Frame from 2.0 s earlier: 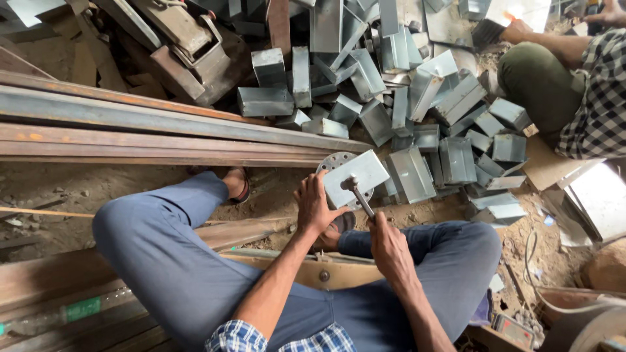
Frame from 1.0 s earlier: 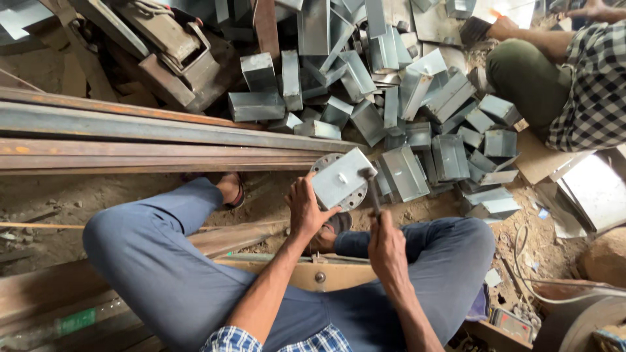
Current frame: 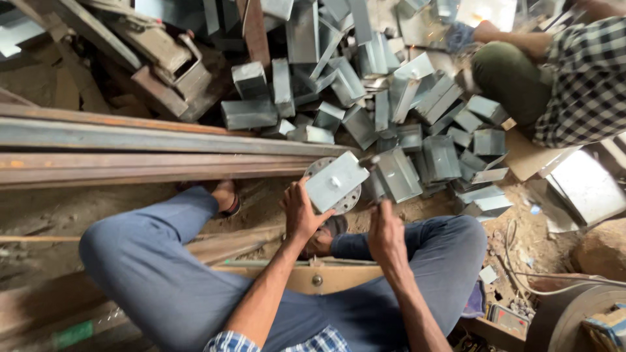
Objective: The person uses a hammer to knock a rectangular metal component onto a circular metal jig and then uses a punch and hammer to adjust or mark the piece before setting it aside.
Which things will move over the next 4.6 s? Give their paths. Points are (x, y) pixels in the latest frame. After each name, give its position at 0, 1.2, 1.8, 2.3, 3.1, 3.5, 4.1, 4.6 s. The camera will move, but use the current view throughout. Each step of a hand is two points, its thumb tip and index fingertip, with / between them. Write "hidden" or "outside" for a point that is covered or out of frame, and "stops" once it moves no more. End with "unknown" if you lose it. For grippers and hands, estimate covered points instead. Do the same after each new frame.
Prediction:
rectangular sheet metal box: (335, 181) (338, 183) (337, 184) (323, 178) (326, 175) stops
ball-peen hammer: (377, 180) (365, 172) (371, 175) (378, 166) (376, 183) (373, 184) (374, 181) (375, 177)
left hand: (333, 211)/(306, 176) (335, 213)/(309, 176) (331, 213)/(308, 175) (305, 187)/(301, 185) (307, 183)/(303, 182) (304, 180)/(304, 187) (305, 179)/(303, 189) (308, 184)/(308, 187)
right hand: (372, 207)/(375, 207) (364, 198)/(369, 201) (369, 200)/(373, 201) (378, 191)/(379, 194) (375, 207)/(377, 213) (371, 206)/(373, 212) (371, 205)/(373, 211) (375, 202)/(372, 204)

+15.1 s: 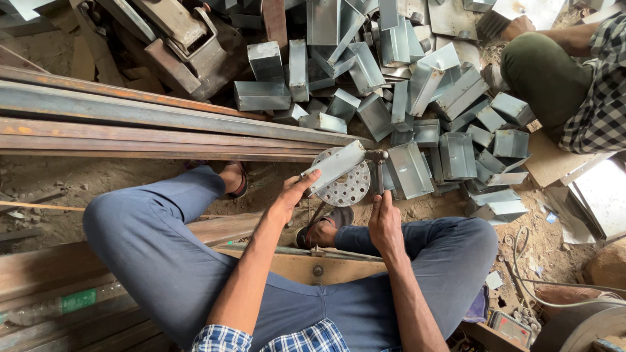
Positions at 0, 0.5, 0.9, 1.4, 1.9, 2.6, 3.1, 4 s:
ball-peen hammer: (379, 171) (379, 171) (380, 171) (397, 166) (364, 187) (366, 187) (366, 187) (380, 166)
left hand: (317, 176)/(318, 183) (317, 175)/(317, 184) (317, 175)/(318, 183) (316, 176)/(318, 181) (316, 175)/(311, 173) (313, 172)/(310, 177) (315, 175)/(302, 174) (317, 174)/(318, 182)
right hand: (375, 198)/(380, 193) (375, 198)/(380, 193) (375, 198)/(381, 191) (397, 193)/(396, 201) (370, 209)/(370, 213) (371, 208)/(369, 211) (370, 207)/(368, 213) (383, 192)/(380, 198)

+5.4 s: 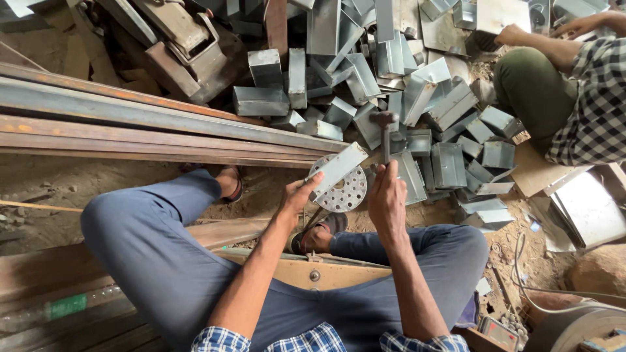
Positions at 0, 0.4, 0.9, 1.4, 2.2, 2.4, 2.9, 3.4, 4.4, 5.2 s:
rectangular sheet metal box: (337, 169) (330, 168) (326, 167) (325, 171) (304, 169) (305, 168) (306, 166) (295, 162) (297, 173) (304, 171)
ball-peen hammer: (385, 137) (391, 175) (381, 177) (367, 182) (367, 183) (368, 182) (365, 179) (357, 186) (366, 188) (445, 207)
left hand: (320, 177)/(320, 184) (310, 170)/(312, 183) (314, 183)/(301, 187) (317, 176)/(317, 180) (306, 171)/(307, 176) (307, 171)/(302, 173) (312, 168)/(300, 166) (301, 170)/(296, 171) (287, 164)/(292, 163) (299, 166)/(292, 166)
right hand: (379, 168)/(384, 168) (389, 204)/(389, 202) (383, 198)/(377, 204) (372, 202)/(368, 208) (370, 204)/(370, 209) (370, 204)/(370, 209) (369, 205)/(372, 206) (359, 216)/(365, 209) (367, 212)/(369, 215) (403, 219)/(399, 208)

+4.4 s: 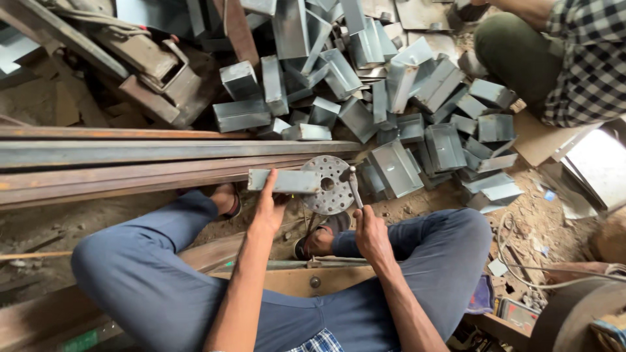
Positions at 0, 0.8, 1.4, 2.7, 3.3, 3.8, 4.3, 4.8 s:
ball-peen hammer: (353, 187) (423, 199) (364, 181) (352, 190) (340, 187) (413, 169) (354, 159) (353, 172)
left hand: (272, 174)/(279, 172) (285, 174)/(281, 175) (286, 175)/(282, 176) stops
right hand: (357, 211)/(361, 214) (383, 217)/(379, 206) (364, 211)/(364, 214) (355, 213)/(357, 219) (349, 215)/(352, 216) (383, 199)/(383, 208) (354, 194)/(359, 198) (353, 198)/(359, 202)

